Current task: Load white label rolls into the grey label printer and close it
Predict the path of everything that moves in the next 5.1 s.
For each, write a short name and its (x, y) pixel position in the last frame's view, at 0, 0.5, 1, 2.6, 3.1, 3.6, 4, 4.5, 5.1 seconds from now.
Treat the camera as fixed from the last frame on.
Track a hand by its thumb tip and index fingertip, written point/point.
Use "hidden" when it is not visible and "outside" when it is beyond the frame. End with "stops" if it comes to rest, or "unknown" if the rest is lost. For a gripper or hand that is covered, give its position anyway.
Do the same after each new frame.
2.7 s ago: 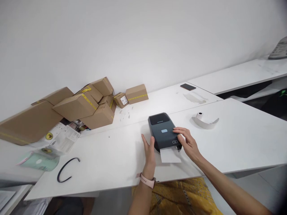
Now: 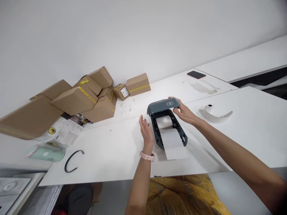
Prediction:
grey label printer: (166, 122) (168, 125) (168, 127) (168, 128) (169, 129) (168, 129) (168, 129) (166, 128) (166, 127)
left hand: (143, 120)/(142, 114) (153, 127)/(150, 118) (159, 132)/(148, 126) (160, 137)/(155, 129) (173, 149)/(158, 130) (174, 145)/(159, 125) (171, 144)/(154, 126) (154, 140)/(152, 131) (155, 139)/(152, 131)
right hand: (173, 109)/(169, 97) (185, 144)/(177, 112) (181, 131)/(178, 118) (183, 134)/(181, 124) (188, 154)/(184, 164) (181, 153)/(183, 165) (186, 152)/(187, 162) (175, 139)/(168, 131) (173, 141)/(169, 132)

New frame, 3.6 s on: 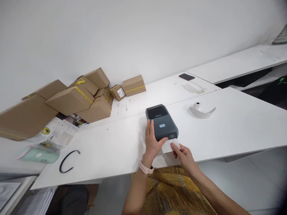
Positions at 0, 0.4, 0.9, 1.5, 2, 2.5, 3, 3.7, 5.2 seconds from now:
grey label printer: (161, 124) (161, 123) (159, 123) (159, 123) (160, 123) (159, 123) (160, 123) (158, 119) (156, 112)
left hand: (166, 137)/(153, 120) (164, 136)/(149, 121) (149, 134)/(148, 127) (150, 133)/(147, 127) (153, 135)/(147, 127) (154, 138)/(148, 130) (153, 137)/(148, 129) (144, 117)/(141, 111) (149, 119)/(144, 113)
right hand: (172, 143)/(175, 154) (177, 143)/(179, 152) (167, 132)/(161, 126) (165, 134)/(162, 126) (168, 132)/(163, 124) (166, 131)/(163, 126) (175, 126)/(172, 117) (160, 89)/(157, 91) (159, 121)/(151, 116)

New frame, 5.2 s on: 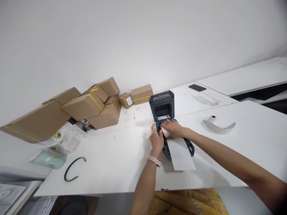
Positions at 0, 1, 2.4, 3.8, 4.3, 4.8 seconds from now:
wide white label roll: (167, 132) (208, 119) (198, 121) stops
narrow white label roll: (212, 120) hidden (215, 118) (167, 131) hidden hidden
right hand: (171, 134)/(162, 127) (211, 125)/(201, 112) (215, 117)/(212, 117) (167, 132)/(168, 131) unknown

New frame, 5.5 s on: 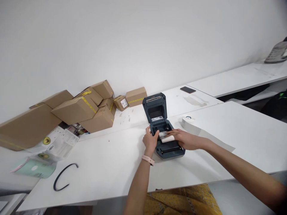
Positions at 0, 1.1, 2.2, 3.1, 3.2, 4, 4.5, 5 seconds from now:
grey label printer: (162, 128) (162, 128) (162, 127) (162, 127) (162, 127) (165, 128) (168, 132) (168, 137)
narrow white label roll: (165, 135) (164, 133) (165, 133) (165, 133) (165, 133) (165, 133) (168, 141) hidden
left hand: (157, 131)/(151, 127) (157, 131)/(156, 129) (161, 132)/(164, 132) (164, 133)/(162, 132) (165, 133)/(162, 133) (155, 100)/(149, 94) (164, 133)/(163, 128) (169, 156)/(170, 148)
right hand: (176, 141)/(164, 140) (173, 154)/(166, 150) (176, 152)/(168, 150) (176, 155)/(167, 151) (176, 155)/(167, 152) (180, 168)/(171, 157) (180, 167)/(171, 158) (188, 168)/(182, 161)

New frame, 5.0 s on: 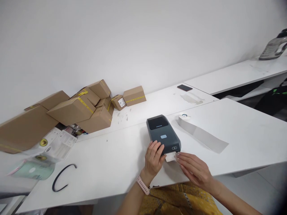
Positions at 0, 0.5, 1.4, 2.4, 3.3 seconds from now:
left hand: (164, 154)/(165, 146) (159, 145)/(148, 139) (158, 158)/(153, 155) (164, 160)/(171, 170) (150, 144)/(147, 137)
right hand: (182, 165)/(176, 159) (174, 135)/(174, 130) (173, 142)/(168, 134) (168, 146)/(164, 139) (163, 135)/(161, 122)

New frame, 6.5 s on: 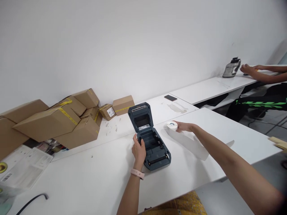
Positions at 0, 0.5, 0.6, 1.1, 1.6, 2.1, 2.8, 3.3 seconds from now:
wide white label roll: (172, 127) (166, 135) (150, 145) (147, 141) (147, 144) stops
left hand: (141, 140)/(136, 135) (140, 140)/(136, 135) (141, 140)/(135, 134) (142, 141)/(133, 133) (142, 142)/(142, 137) (143, 142)/(142, 136) (142, 141)/(140, 135) (155, 183)/(163, 170)
right hand: (177, 133)/(169, 125) (175, 148)/(158, 138) (164, 152)/(148, 142) (155, 146)/(147, 139) (153, 149)/(146, 141) stops

